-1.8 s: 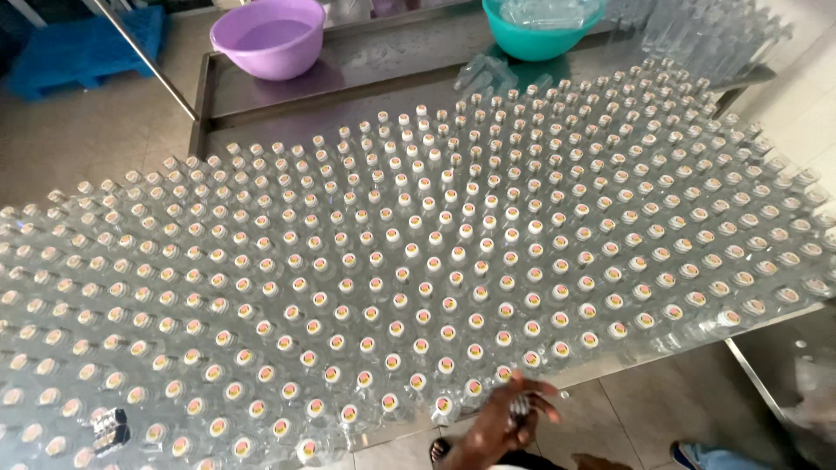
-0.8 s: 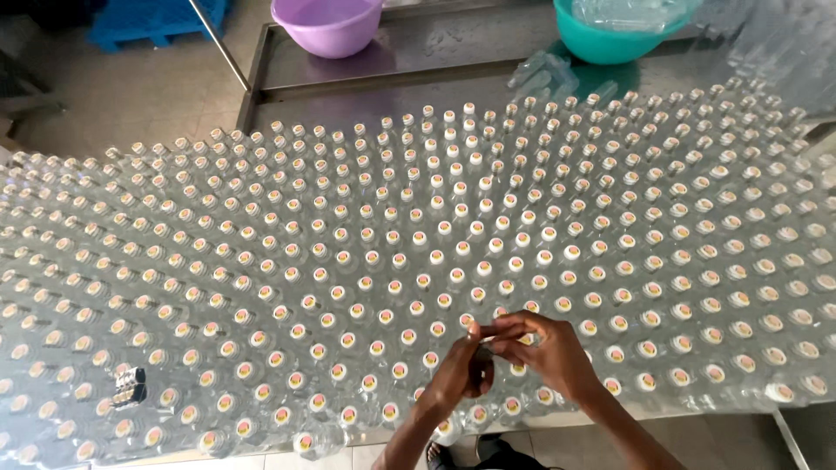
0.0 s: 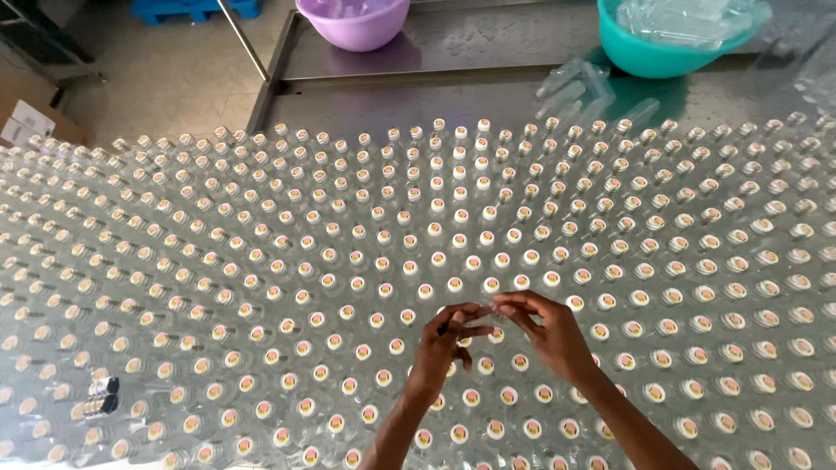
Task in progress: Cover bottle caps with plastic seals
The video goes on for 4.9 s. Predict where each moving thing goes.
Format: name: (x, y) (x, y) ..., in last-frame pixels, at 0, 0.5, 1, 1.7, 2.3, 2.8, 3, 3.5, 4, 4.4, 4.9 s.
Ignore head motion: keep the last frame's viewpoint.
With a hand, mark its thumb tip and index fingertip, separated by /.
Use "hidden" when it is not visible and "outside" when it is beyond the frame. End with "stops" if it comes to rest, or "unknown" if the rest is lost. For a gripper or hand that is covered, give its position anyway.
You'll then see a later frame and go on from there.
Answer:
bunch of black-printed plastic seals: (445, 332) (449, 289) (420, 303) (429, 318) (422, 330) (416, 342) (409, 362) (399, 412) (446, 352) (459, 317) (453, 299)
clear plastic seal: (486, 309) (475, 279) (446, 297) (442, 312) (446, 313) hidden hidden hidden hidden hidden hidden
clear plastic seal: hidden hidden hidden hidden hidden hidden (412, 350) (424, 374) (490, 351) (492, 310) (486, 296)
left hand: (460, 314)/(479, 308) (478, 289)/(475, 283) (439, 303)/(441, 296) (441, 323)/(443, 307) (438, 323)/(435, 307) (401, 315)/(433, 323) (398, 324)/(434, 333) (412, 369)/(436, 367) (472, 354)/(481, 348) (486, 314)/(489, 312) (483, 299)/(482, 295)
right hand: (505, 309)/(493, 301) (489, 284)/(478, 271) (455, 298)/(457, 298) (452, 311)/(455, 312) (451, 322)/(439, 304) (410, 357)/(405, 324) (413, 363)/(406, 336) (442, 375)/(435, 353) (501, 349)/(496, 336) (500, 312)/(492, 299) (488, 299)/(486, 291)

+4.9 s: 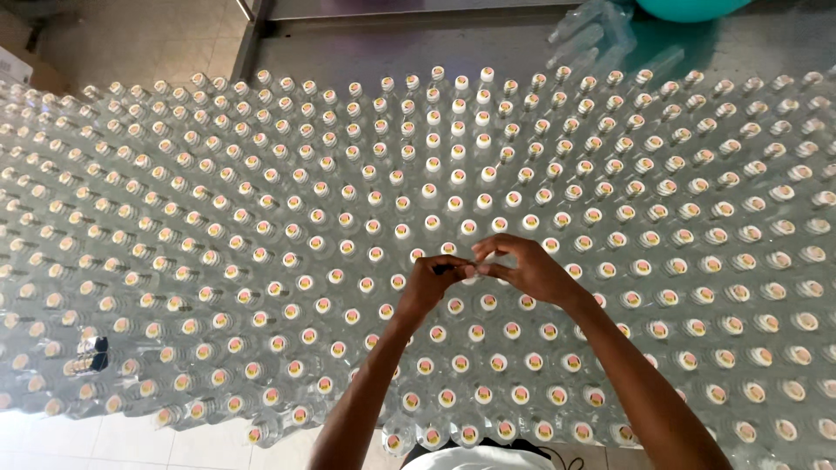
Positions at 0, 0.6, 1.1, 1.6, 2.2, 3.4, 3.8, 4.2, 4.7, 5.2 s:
bunch of black-printed plastic seals: (441, 269) (436, 261) (439, 259) (441, 257) (446, 268) (401, 317) (407, 347) (397, 368) (409, 356) (458, 315)
clear plastic seal: (475, 268) (472, 256) (473, 248) (476, 255) (466, 269) (460, 282) hidden hidden hidden hidden
clear plastic seal: hidden hidden hidden hidden hidden hidden hidden (412, 354) (447, 351) (499, 315)
left hand: (473, 270)/(472, 265) (467, 259)/(466, 254) (469, 256)/(468, 251) (474, 261)/(468, 255) (462, 268)/(458, 269) (396, 288)/(427, 288) (397, 306)/(434, 314) (391, 327)/(431, 339) (441, 355)/(449, 344) (490, 314)/(492, 308)
right hand: (478, 271)/(476, 262) (480, 258)/(482, 258) (484, 249)/(476, 238) (485, 256)/(485, 250) (474, 263)/(477, 265) (465, 290)/(449, 268) (404, 351)/(402, 325) (416, 368)/(423, 344) (450, 362)/(451, 344) (507, 317)/(508, 308)

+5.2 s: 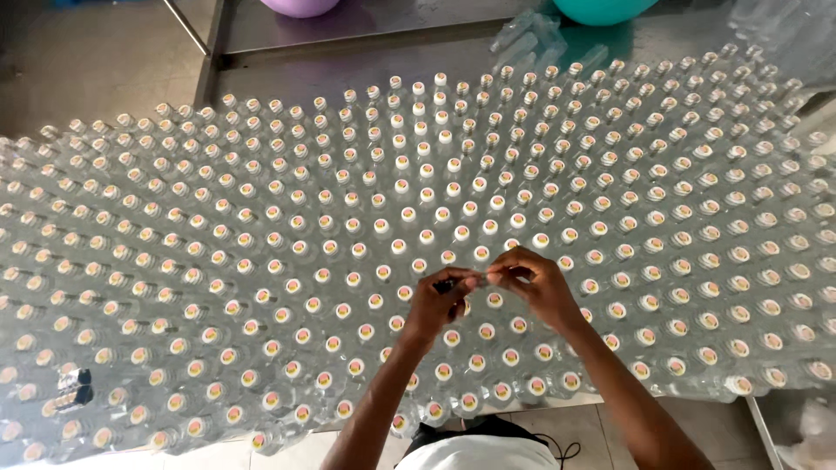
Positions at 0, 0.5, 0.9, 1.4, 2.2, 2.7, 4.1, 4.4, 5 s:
bunch of black-printed plastic seals: (445, 286) (457, 240) hidden hidden (439, 289) (437, 321) hidden hidden hidden
clear plastic seal: (482, 278) (487, 234) (483, 243) (484, 247) hidden hidden hidden hidden hidden
clear plastic seal: hidden hidden hidden hidden hidden (439, 303) (515, 233) stops
left hand: (475, 280)/(475, 276) (483, 237)/(481, 231) (473, 241)/(476, 239) (475, 256)/(480, 237) (420, 252)/(461, 255) (428, 288)/(458, 292) (505, 233)/(510, 229) (507, 246)/(513, 227) (503, 242)/(507, 226)
right hand: (490, 277)/(489, 269) (499, 235)/(501, 233) (491, 239)/(495, 240) (491, 257)/(483, 240) (443, 290)/(436, 267) (442, 307)/(438, 293) (527, 230)/(527, 230) (524, 236)/(523, 238) (517, 248)/(508, 229)

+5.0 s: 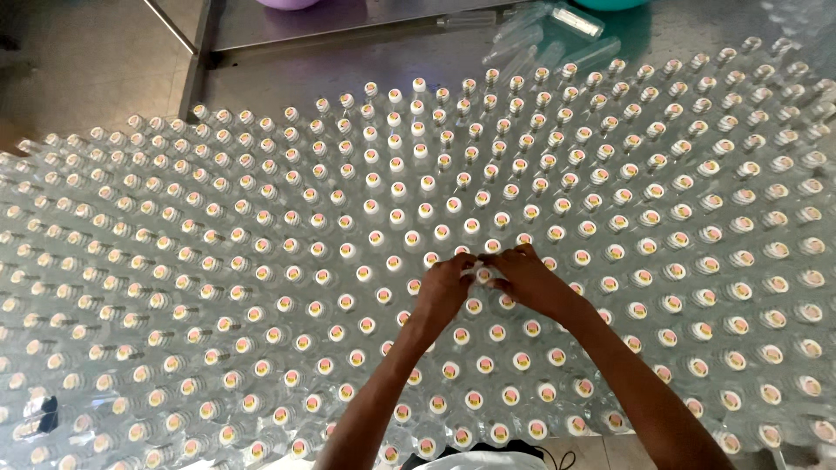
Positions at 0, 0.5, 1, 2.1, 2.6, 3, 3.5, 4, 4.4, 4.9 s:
bunch of black-printed plastic seals: hidden (426, 310) (411, 362) (490, 258) (478, 270) (467, 281) (451, 296) (385, 357) (337, 406) (352, 343)
clear plastic seal: hidden hidden (414, 341) (521, 264) (517, 264) (514, 264) hidden hidden hidden hidden
clear plastic seal: hidden hidden hidden hidden hidden hidden hidden (384, 343) (354, 377) (381, 342)
left hand: (470, 278)/(476, 260) (411, 280)/(453, 284) (403, 318)/(444, 332) (514, 262)/(514, 254) (508, 263)/(513, 261) (502, 272)/(507, 265) (442, 260)/(477, 269) (370, 317)/(412, 333) (336, 373)/(367, 363) (379, 342)/(383, 328)
right hand: (486, 284)/(478, 262) (429, 318)/(425, 291) (417, 361)/(417, 334) (531, 267)/(534, 261) (529, 265)/(533, 265) (523, 270)/(523, 270) (459, 302)/(459, 271) (384, 360)/(381, 342) (362, 383)/(348, 365) (383, 355)/(369, 341)

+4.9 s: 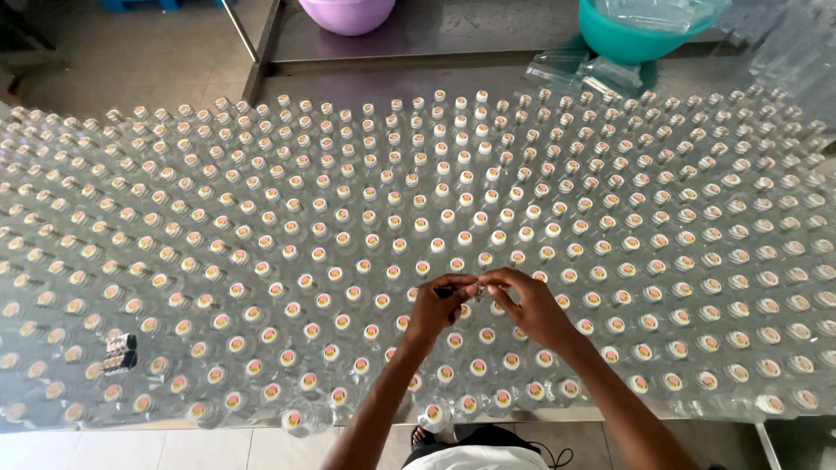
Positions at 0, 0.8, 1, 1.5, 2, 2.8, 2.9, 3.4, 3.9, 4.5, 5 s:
bunch of black-printed plastic seals: (445, 291) (528, 202) (531, 206) hidden hidden hidden (511, 216) (474, 255) (462, 301) (472, 292) (493, 245)
clear plastic seal: (479, 286) (561, 205) (559, 210) (557, 220) (557, 219) (553, 226) (553, 226) hidden hidden hidden hidden
clear plastic seal: hidden hidden hidden hidden hidden hidden hidden hidden hidden (484, 269) (517, 236)
left hand: (474, 289)/(473, 281) (549, 208)/(553, 200) (549, 211)/(552, 207) (548, 217)/(555, 214) (550, 228)/(560, 208) (539, 215)/(543, 197) (529, 218)/(532, 205) (467, 219)/(496, 229) (452, 264)/(482, 279) (477, 258)/(496, 271) (521, 247)/(519, 236)
right hand: (491, 289)/(478, 277) (569, 209)/(572, 202) (571, 213)/(575, 210) (571, 221)/(576, 220) (567, 224)/(569, 222) (554, 235)/(550, 220) (555, 236)/(549, 220) (527, 241)/(523, 224) (463, 295)/(464, 278) (494, 273)/(491, 260) (528, 234)/(521, 229)

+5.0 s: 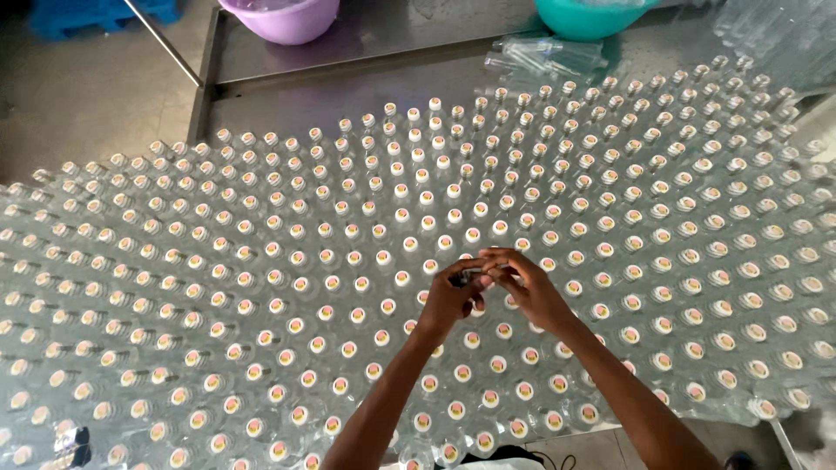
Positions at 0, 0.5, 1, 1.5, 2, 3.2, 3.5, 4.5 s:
bunch of black-printed plastic seals: (458, 281) (474, 239) hidden hidden hidden (407, 348) (408, 332) (439, 248)
clear plastic seal: (482, 270) (500, 237) (495, 247) (496, 249) (496, 250) hidden hidden hidden
clear plastic seal: hidden hidden hidden hidden hidden (407, 331) (435, 320) (471, 246)
left hand: (487, 281)/(486, 266) (490, 241)/(494, 235) (487, 251)/(494, 236) (490, 257)/(494, 228) (478, 257)/(482, 226) (397, 315)/(430, 323) (434, 329)/(434, 310) (464, 246)/(463, 239)
right hand: (490, 272)/(483, 266) (512, 238)/(510, 237) (507, 249)/(508, 249) (504, 259)/(498, 243) (509, 257)/(492, 239) (419, 337)/(412, 325) (447, 325)/(437, 316) (479, 249)/(479, 241)

